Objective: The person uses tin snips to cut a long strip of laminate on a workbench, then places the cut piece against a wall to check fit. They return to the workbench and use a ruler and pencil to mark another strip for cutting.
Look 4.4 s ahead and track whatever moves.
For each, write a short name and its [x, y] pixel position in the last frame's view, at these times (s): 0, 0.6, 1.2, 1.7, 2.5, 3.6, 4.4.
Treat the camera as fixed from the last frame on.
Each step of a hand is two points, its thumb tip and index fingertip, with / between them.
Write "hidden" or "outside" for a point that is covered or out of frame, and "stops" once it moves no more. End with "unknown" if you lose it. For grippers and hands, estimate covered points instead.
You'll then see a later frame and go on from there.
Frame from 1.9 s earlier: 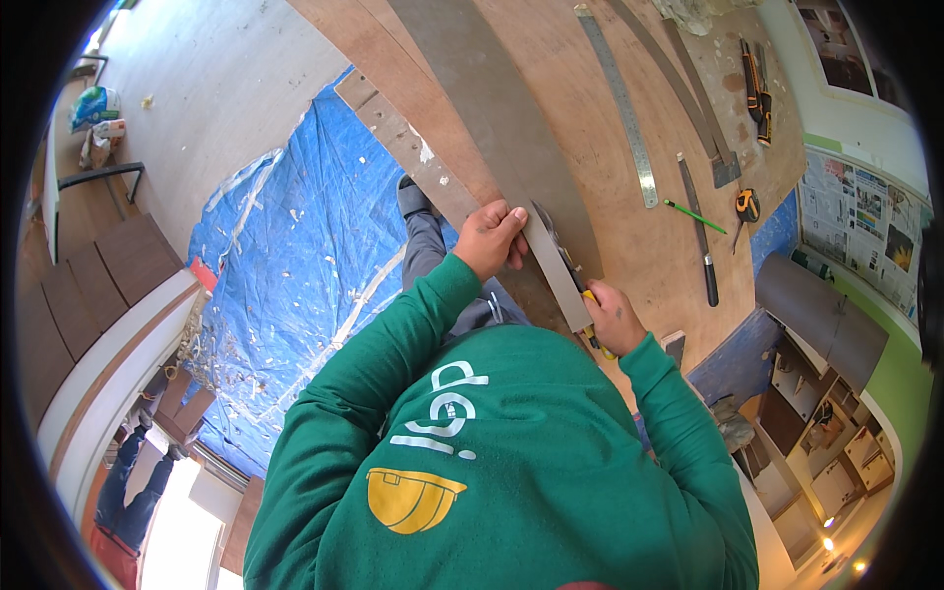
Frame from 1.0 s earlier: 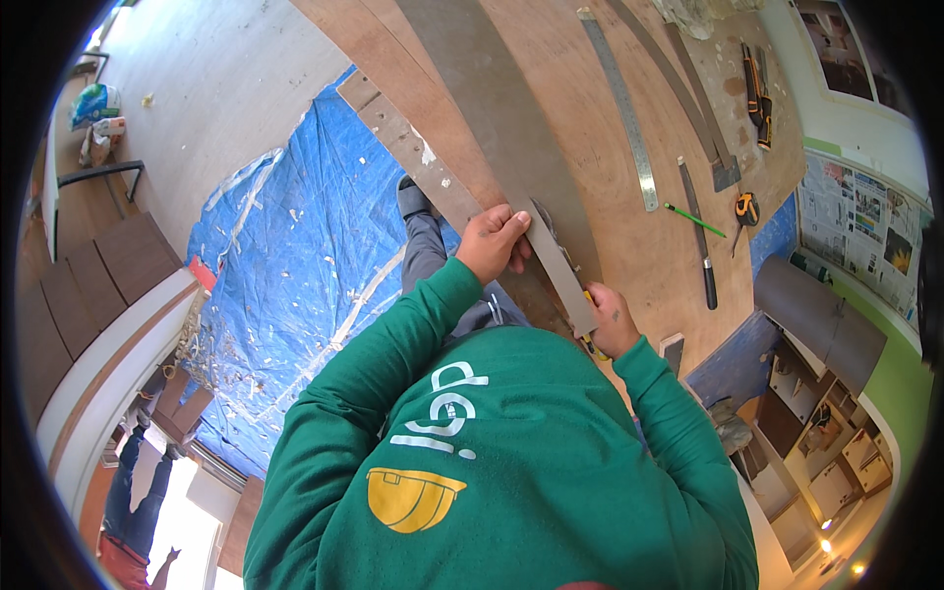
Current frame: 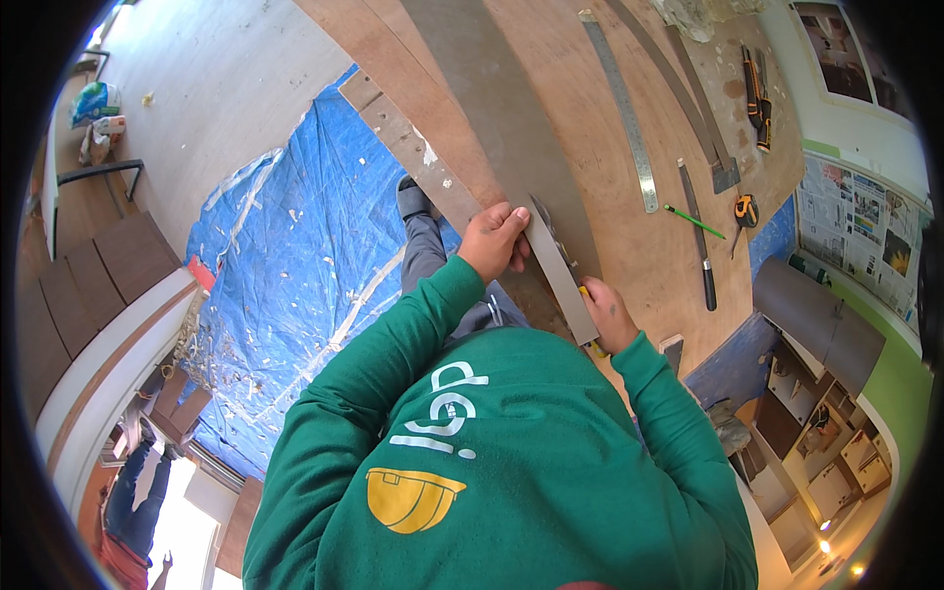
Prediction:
left hand: [523, 208]/[527, 229] [515, 199]/[515, 217] [515, 201]/[515, 219] [516, 202]/[517, 220] [519, 205]/[518, 224] [507, 194]/[502, 204] [493, 162]/[487, 136]

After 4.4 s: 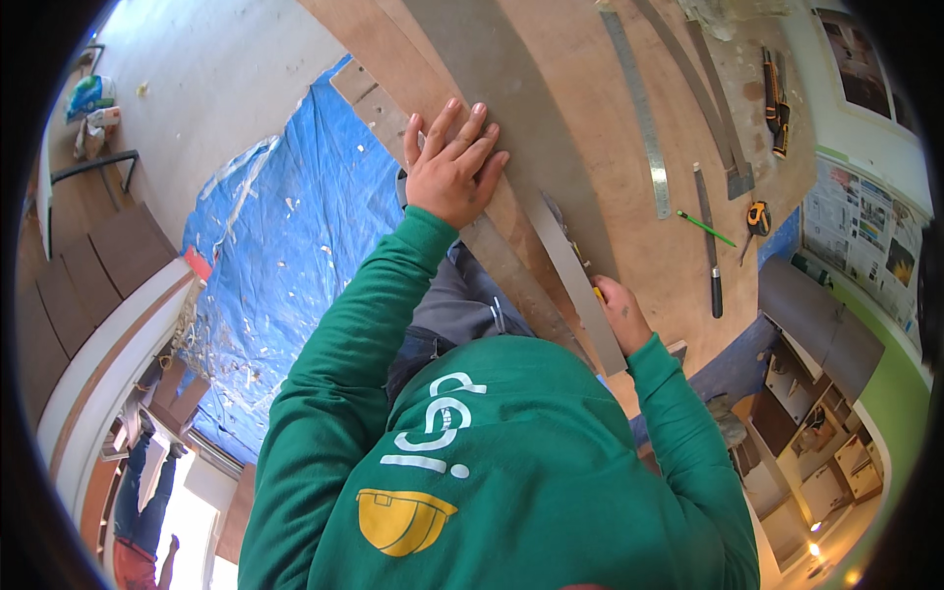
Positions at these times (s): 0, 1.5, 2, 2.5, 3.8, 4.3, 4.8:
yellow-handled tin snips: [586, 268] [584, 263] [582, 259] [582, 256] [579, 246] [578, 242] [576, 236]
right hand: [582, 293]/[583, 292] [579, 286]/[581, 283] [578, 282]/[582, 280] [576, 277]/[579, 275] [573, 268]/[576, 267] [572, 262]/[575, 260] [568, 256]/[573, 257]

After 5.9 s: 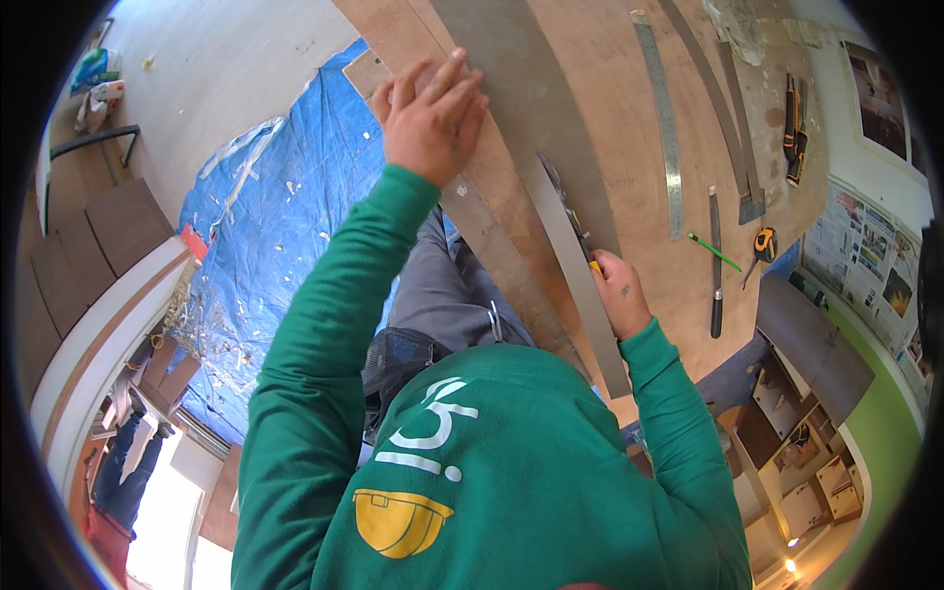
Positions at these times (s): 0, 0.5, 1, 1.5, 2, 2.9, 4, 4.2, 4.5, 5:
yellow-handled tin snips: [587, 243] [586, 240] [585, 238] [588, 234] [587, 228] [586, 221] [582, 209] [580, 203] [579, 200] [576, 193]
grey-brown laminate sheet: [549, 133] [543, 129] [543, 130] [544, 127] [544, 123] hidden hidden [543, 110] stops
right hand: [579, 265]/[582, 266] [578, 268]/[579, 266] [581, 264]/[576, 267] [580, 261]/[576, 264] [581, 251]/[576, 258] [582, 243]/[577, 251] [575, 234]/[576, 243] [574, 228]/[575, 237] [574, 223]/[577, 233] [572, 215]/[574, 227]

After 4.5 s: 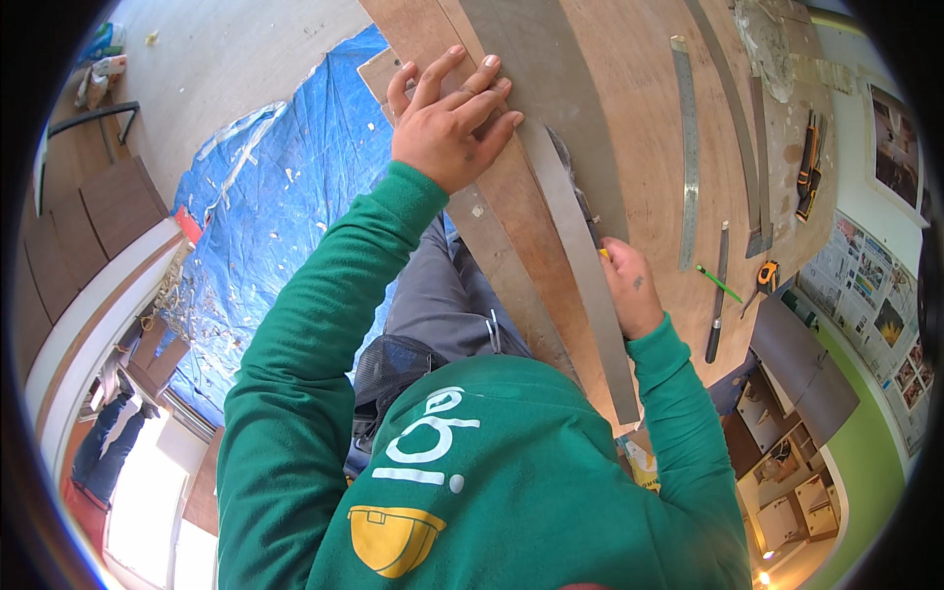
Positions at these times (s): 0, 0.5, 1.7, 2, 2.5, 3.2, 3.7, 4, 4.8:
yellow-handled tin snips: [594, 226] [592, 219] [591, 214] [595, 235] [587, 233] [586, 225] [586, 219] [587, 212] [587, 204]
right hand: [588, 250]/[589, 258] [587, 241]/[587, 253] [584, 232]/[592, 260] [589, 254]/[594, 273] [578, 254]/[579, 266] [577, 248]/[581, 261] [578, 238]/[582, 253] [580, 232]/[585, 251] [579, 225]/[586, 244]

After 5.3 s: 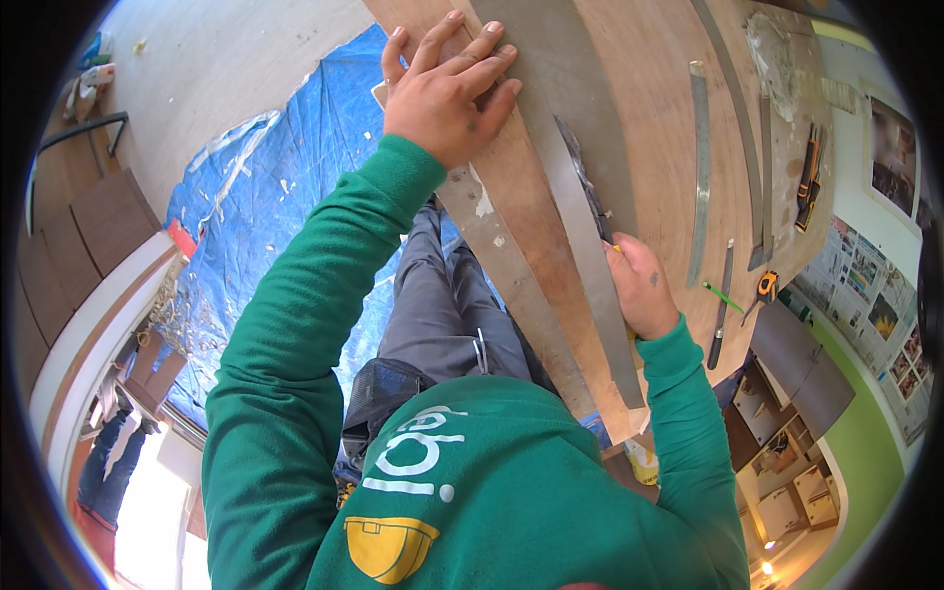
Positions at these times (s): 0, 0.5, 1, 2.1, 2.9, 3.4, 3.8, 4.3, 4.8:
yellow-handled tin snips: [603, 223] [601, 215] [600, 208] [596, 193] [597, 192] [597, 190] [595, 184] [594, 174] [594, 166]
grey-brown laminate sheet: [583, 143] [582, 140] [581, 137] hidden [579, 115] [577, 112] stops
right hand: [597, 243]/[600, 263] [598, 236]/[600, 258] [596, 231]/[600, 253] [590, 214]/[598, 241] [592, 210]/[595, 233] [590, 208]/[591, 231] [589, 201]/[588, 221] [589, 189]/[592, 215] [589, 187]/[590, 214]

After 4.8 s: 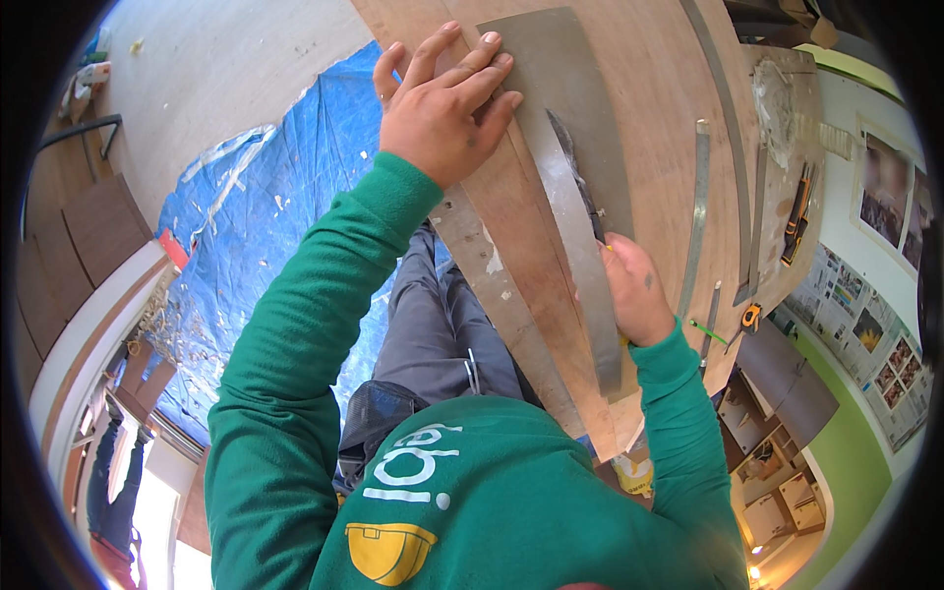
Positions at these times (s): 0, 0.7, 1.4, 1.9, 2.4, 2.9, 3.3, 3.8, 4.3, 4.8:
yellow-handled tin snips: [597, 223] [600, 215] [595, 202] [596, 204] [588, 199] [588, 189] [586, 182] [588, 177] [588, 171] [586, 163]
grey-brown laminate sheet: [586, 168] [585, 164] [583, 158] [582, 154] [580, 149] [580, 149] [577, 147] stops
right hand: [592, 244]/[591, 267] [594, 235]/[593, 259] [590, 220]/[589, 247] [590, 221]/[596, 250] [582, 210]/[593, 245] [584, 202]/[597, 238] [584, 196]/[597, 231] [584, 190]/[592, 227] [584, 182]/[591, 220] [581, 174]/[589, 215]

